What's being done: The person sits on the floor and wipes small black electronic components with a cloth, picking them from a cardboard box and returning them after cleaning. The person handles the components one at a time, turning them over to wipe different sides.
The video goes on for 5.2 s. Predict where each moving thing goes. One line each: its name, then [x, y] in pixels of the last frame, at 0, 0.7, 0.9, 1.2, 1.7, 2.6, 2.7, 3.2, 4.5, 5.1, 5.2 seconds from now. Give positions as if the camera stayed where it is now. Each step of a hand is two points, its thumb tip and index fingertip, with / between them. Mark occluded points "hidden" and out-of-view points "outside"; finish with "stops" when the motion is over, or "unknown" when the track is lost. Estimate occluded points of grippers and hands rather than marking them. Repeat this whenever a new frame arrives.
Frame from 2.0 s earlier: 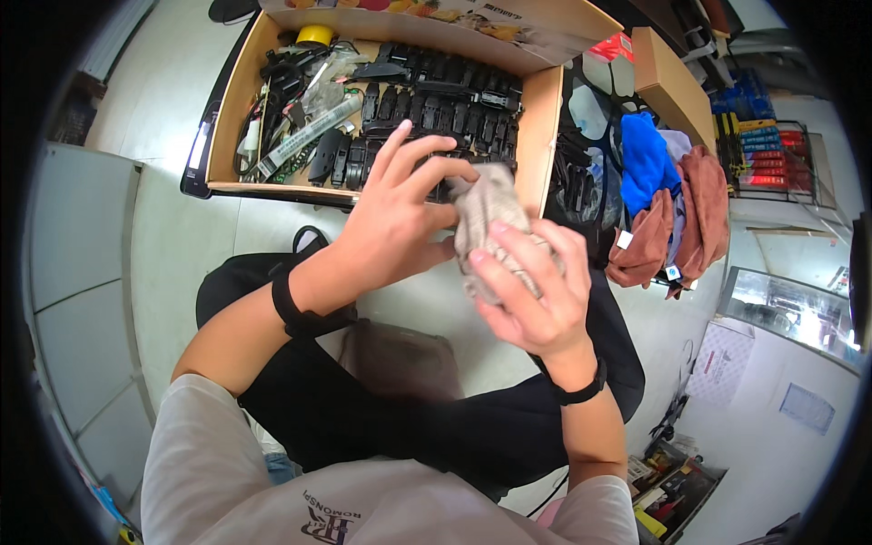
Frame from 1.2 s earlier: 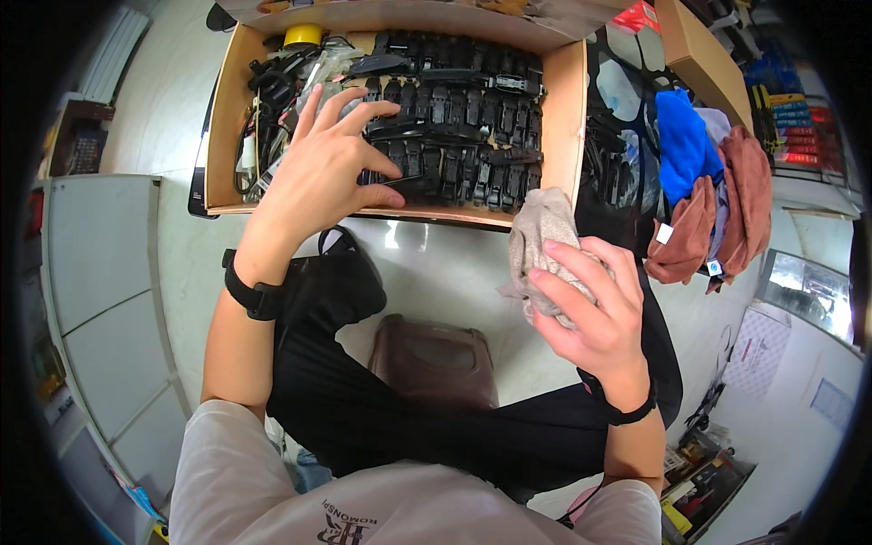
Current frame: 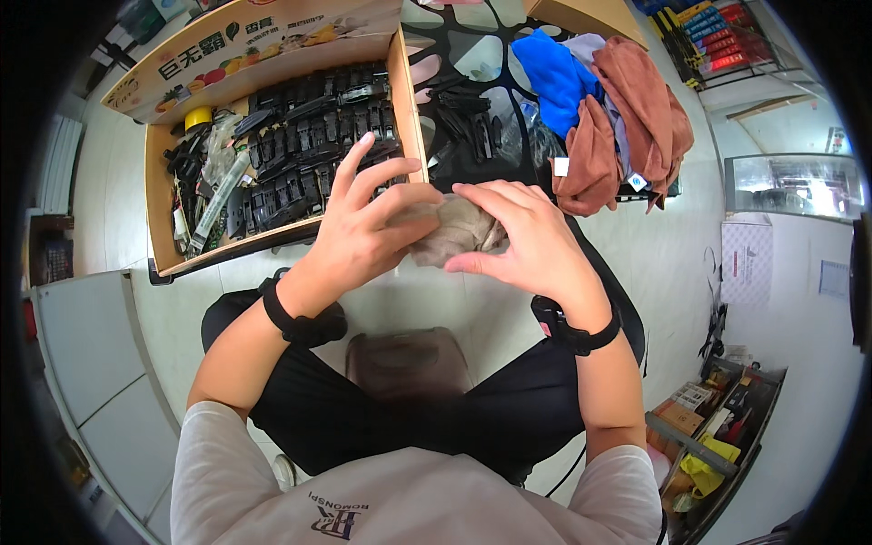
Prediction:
beige cloth: [452, 232] [446, 254] [443, 262] [455, 266] [509, 284] [496, 307] [495, 301] [516, 270] [469, 291] [480, 134] [476, 114]
small black component: hidden hidden hidden hidden hidden hidden hidden hidden [457, 257] [361, 134] [347, 147]
left hand: [403, 235]/[424, 224] [429, 271]/[447, 215] [440, 271]/[438, 233] [436, 279]/[430, 242] [463, 337]/[470, 290] [466, 319]/[490, 288] [472, 317]/[493, 288] [441, 177]/[432, 140] [431, 281]/[454, 243] [353, 156]/[357, 111] [340, 164]/[339, 121]
right hand: [459, 267]/[459, 183] [448, 279]/[471, 238] [453, 285]/[468, 247] [479, 311]/[496, 249] [536, 286]/[556, 273] [468, 346]/[505, 279] [471, 326]/[508, 263] [512, 289]/[528, 244] [488, 282]/[466, 268] [495, 147]/[467, 86] [480, 139]/[460, 60]

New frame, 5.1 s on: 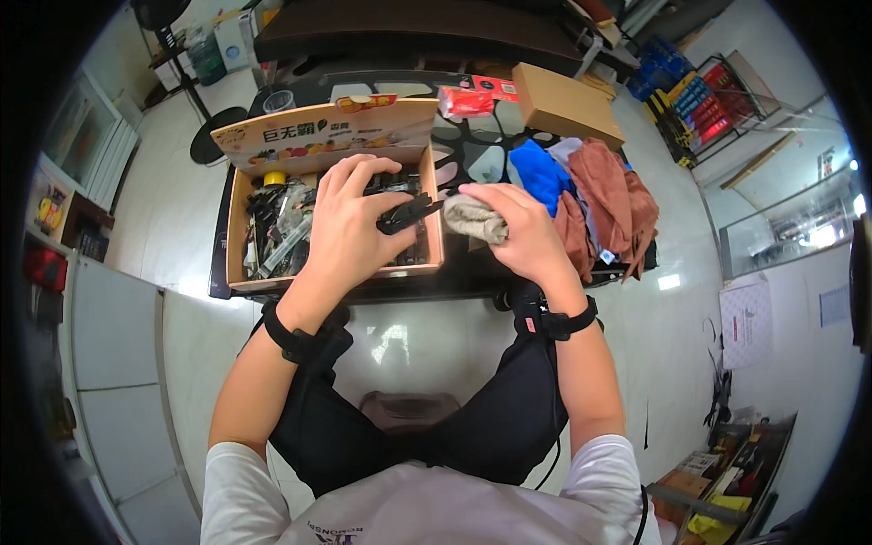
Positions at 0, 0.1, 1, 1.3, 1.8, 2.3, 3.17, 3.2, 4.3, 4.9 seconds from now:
beige cloth: [474, 219] [471, 207] [469, 243] [449, 247] [471, 230] [453, 255] [463, 249] [470, 244] [457, 274] [475, 261]
small black component: [407, 214] [397, 221] [434, 249] [433, 243] [432, 234] [432, 237] [433, 241] [433, 240] [444, 240] [436, 232]
left hand: [401, 226]/[407, 200] [391, 231]/[394, 204] [437, 257]/[435, 240] [427, 241]/[428, 225] [431, 244]/[431, 224] [434, 248]/[438, 227] [433, 250]/[435, 231] [436, 252]/[437, 229] [435, 254]/[441, 227] [443, 246]/[437, 224]
right hand: [484, 228]/[467, 190] [474, 222]/[462, 176] [480, 253]/[461, 222] [451, 258]/[438, 230] [478, 241]/[467, 207] [467, 265]/[448, 237] [472, 258]/[459, 233] [478, 253]/[466, 226] [475, 280]/[448, 260] [493, 278]/[476, 248]

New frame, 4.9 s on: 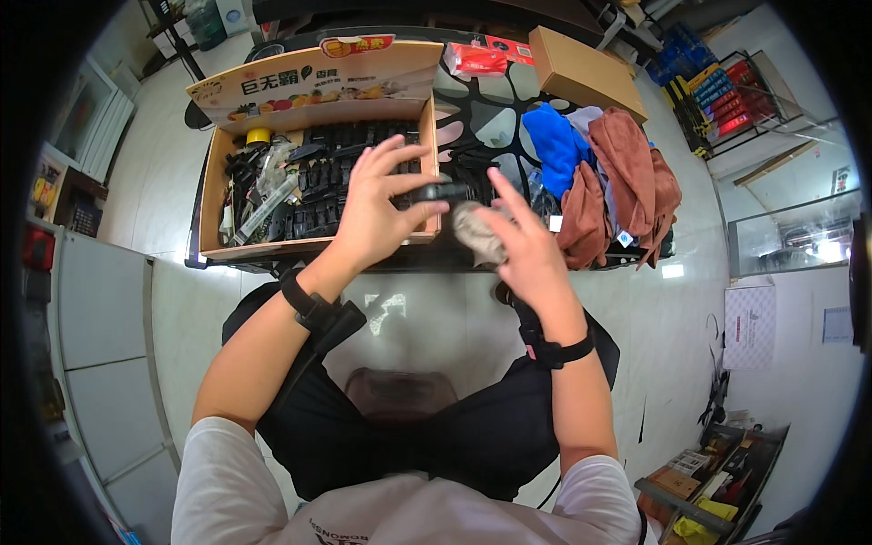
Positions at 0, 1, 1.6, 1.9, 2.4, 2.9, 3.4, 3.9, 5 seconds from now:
beige cloth: [478, 232] [450, 243] [483, 217] [451, 259] [475, 244] [477, 229] [448, 253] [451, 262] [450, 254]
small black component: [433, 195] hidden [433, 210] [440, 220] [435, 211] [433, 223] [435, 225] [438, 228] [422, 233]
left hand: [441, 212]/[435, 186] [433, 223]/[446, 207] [430, 218]/[438, 195] [428, 229]/[443, 204] [434, 222]/[437, 198] [426, 229]/[438, 212] [419, 238]/[436, 221] [432, 245]/[450, 213] [424, 235]/[448, 209]
right hand: [499, 254]/[481, 216] [465, 254]/[438, 228] [498, 238]/[481, 198] [475, 278]/[440, 243] [498, 264]/[476, 226] [480, 249]/[467, 212] [452, 273]/[437, 245] [470, 279]/[446, 249] [461, 272]/[440, 237]

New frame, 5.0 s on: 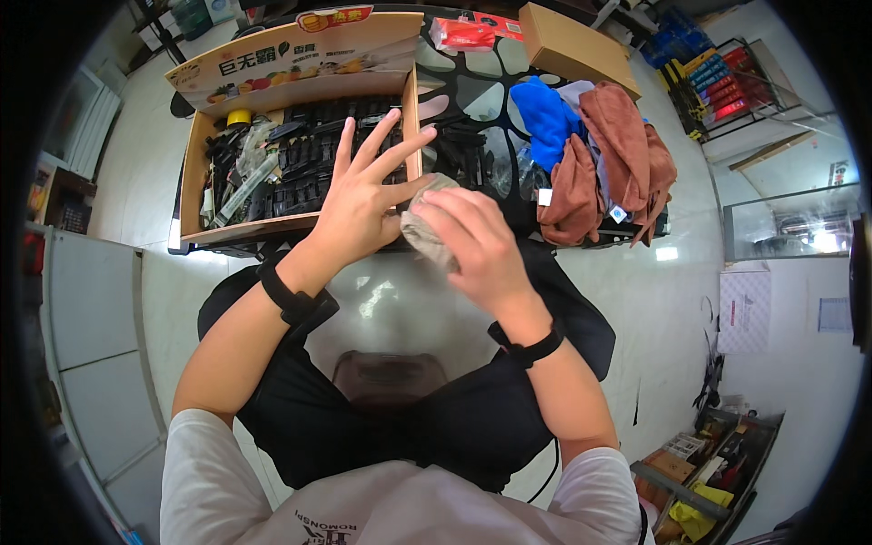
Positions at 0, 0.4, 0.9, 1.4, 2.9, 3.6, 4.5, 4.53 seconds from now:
beige cloth: [431, 226] [435, 225] [431, 242] [453, 234] [439, 238] [445, 240] [465, 218] [476, 212]
small black component: [402, 206] [404, 208] [403, 217] [401, 203] [411, 222] [413, 200] [423, 190] [422, 192]
left hand: [404, 208]/[429, 180] [391, 210]/[427, 182] [401, 223]/[403, 207] [402, 212]/[404, 196] [405, 237]/[414, 217] [412, 225]/[400, 201] [415, 210]/[415, 185] [415, 212]/[416, 187]
right hand: [444, 245]/[419, 207] [446, 252]/[419, 207] [446, 251]/[414, 222] [468, 246]/[436, 215] [453, 255]/[435, 228] [461, 248]/[433, 219] [483, 231]/[459, 197] [486, 229]/[463, 195]

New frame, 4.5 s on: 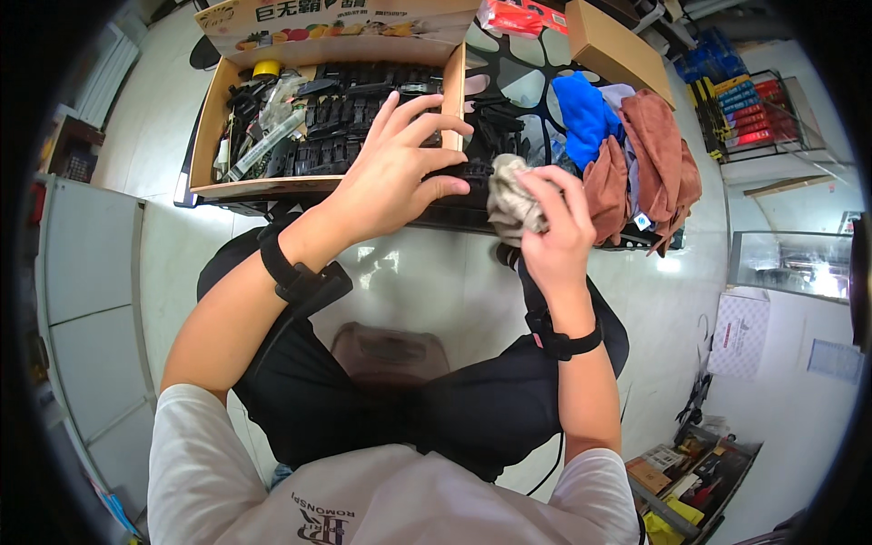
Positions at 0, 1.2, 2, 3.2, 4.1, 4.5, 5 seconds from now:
beige cloth: [515, 199] [482, 226] [484, 196] [454, 220] [471, 187] [491, 181] [571, 207]
small black component: [463, 170] [453, 189] [442, 187] [431, 192] [403, 110] [408, 113] hidden
left hand: [453, 190]/[457, 163] [438, 198]/[441, 182] [438, 192]/[460, 176] [433, 180]/[429, 184] [390, 120]/[392, 99] [410, 125]/[402, 109] [472, 148]/[486, 122]
right hand: [521, 217]/[506, 179] [497, 239]/[471, 210] [497, 222]/[471, 183] [476, 230]/[457, 208] [487, 198]/[466, 164] [508, 194]/[491, 150] [582, 217]/[577, 180]

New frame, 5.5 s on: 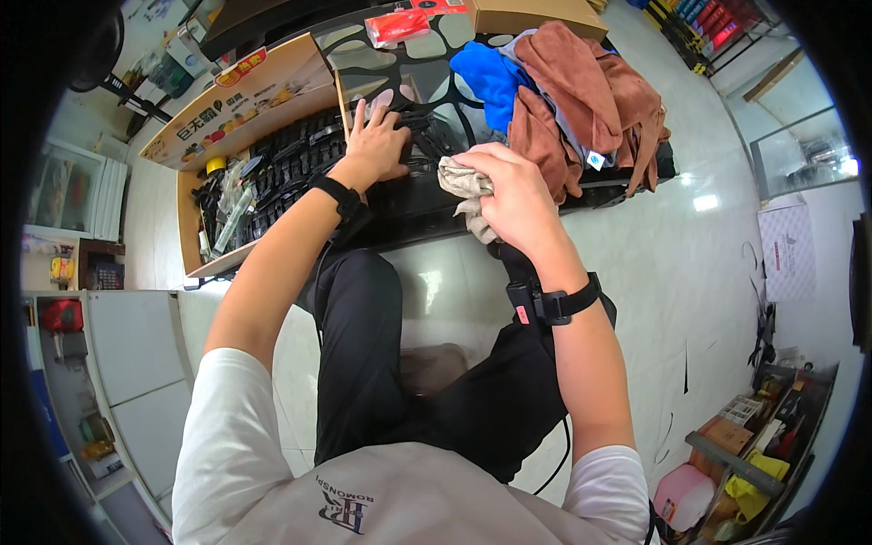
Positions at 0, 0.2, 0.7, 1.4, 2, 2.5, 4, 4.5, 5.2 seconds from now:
beige cloth: [466, 187] [464, 182] [405, 216] [373, 189] [334, 217] [338, 211] [392, 181] [373, 220] [329, 225]
small black component: hidden hidden [376, 168] [283, 217] [300, 213] [313, 211] [314, 194] [337, 205] [322, 212]
left hand: [396, 170]/[399, 148] [386, 172]/[389, 153] [338, 177]/[352, 155] [281, 234]/[280, 203] [324, 213]/[327, 186] [318, 217]/[318, 194] [323, 206]/[314, 181] [333, 219]/[328, 184] [329, 212]/[331, 188]
right hand: [485, 188]/[456, 159] [483, 183]/[456, 154] [437, 214]/[387, 196] [394, 184]/[348, 169] [353, 216]/[317, 194] [360, 210]/[314, 199] [411, 184]/[369, 167] [394, 219]/[344, 213] [352, 234]/[311, 229]

